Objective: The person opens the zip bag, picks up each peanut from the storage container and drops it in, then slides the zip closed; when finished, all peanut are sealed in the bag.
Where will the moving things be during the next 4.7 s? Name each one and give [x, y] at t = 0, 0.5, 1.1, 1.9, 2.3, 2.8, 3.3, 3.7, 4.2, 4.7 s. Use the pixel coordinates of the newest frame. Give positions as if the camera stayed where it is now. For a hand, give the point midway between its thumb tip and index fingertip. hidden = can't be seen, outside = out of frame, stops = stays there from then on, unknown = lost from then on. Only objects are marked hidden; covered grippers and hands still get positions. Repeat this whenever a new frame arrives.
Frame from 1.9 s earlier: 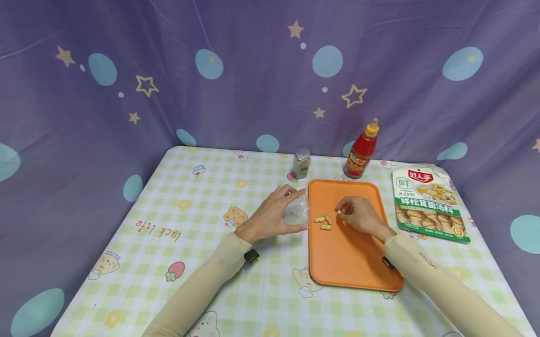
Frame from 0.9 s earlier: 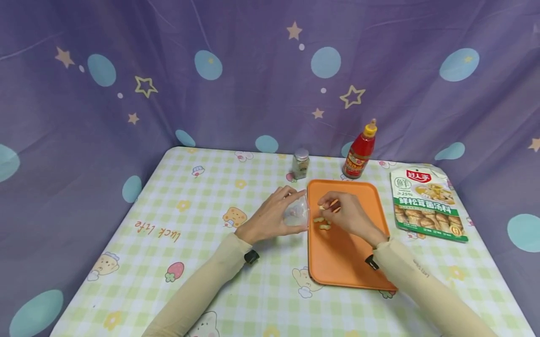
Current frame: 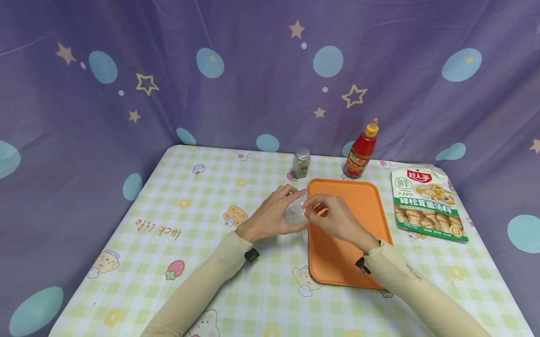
peanut in shell: [327, 219] [327, 219] [327, 219] [326, 217] [329, 215] [328, 209] [319, 207] [309, 209] [302, 213] hidden
right hand: [299, 211] [312, 208] [324, 210] [320, 217] [322, 215] [322, 210] [313, 207] [302, 210] [296, 213] [296, 215]

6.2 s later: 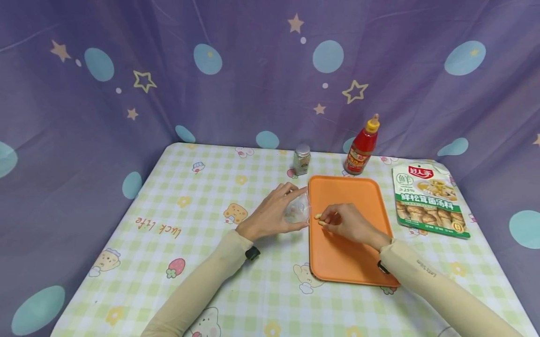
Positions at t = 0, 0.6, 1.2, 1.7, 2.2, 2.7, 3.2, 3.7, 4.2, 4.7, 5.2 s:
peanut in shell: [323, 223] [322, 225] [320, 221] [318, 210] [305, 207] [299, 209] hidden hidden hidden hidden hidden
right hand: [317, 225] [315, 228] [316, 223] [313, 212] [300, 209] [297, 211] [301, 208] [311, 204] [312, 211] [310, 217] [310, 217]

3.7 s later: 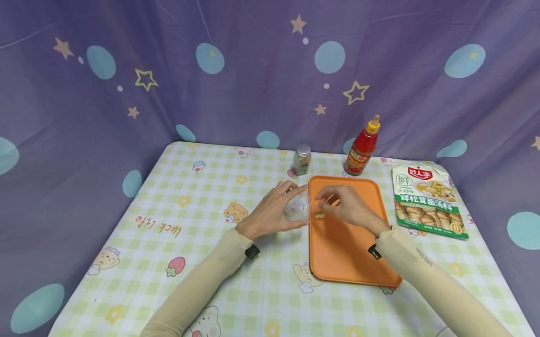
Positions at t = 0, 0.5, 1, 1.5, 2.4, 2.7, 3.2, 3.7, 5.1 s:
peanut in shell: [320, 215] [320, 215] [318, 216] [318, 216] [320, 215] [319, 208] [306, 209] hidden hidden
right hand: [312, 204] [312, 210] [311, 216] [310, 217] [314, 217] [311, 210] [300, 210] stops

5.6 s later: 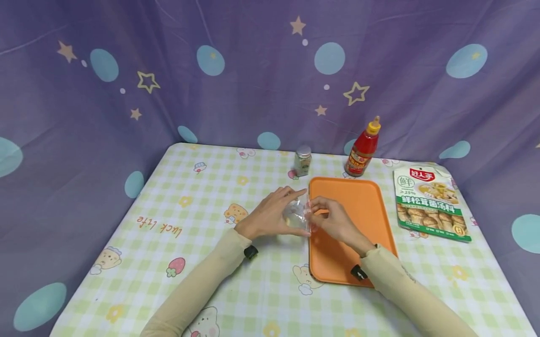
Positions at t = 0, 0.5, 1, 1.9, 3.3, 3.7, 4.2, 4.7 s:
clear plastic zip bag: [295, 214] [296, 221] [291, 223] [280, 223] [281, 223] [280, 223] stops
left hand: [302, 212] [286, 213] [277, 223] [275, 195] [273, 194] [272, 194] [268, 192] [268, 192]
right hand: [300, 212] [308, 212] [302, 205] [280, 197] [276, 197] [281, 201] [288, 204] [293, 206]

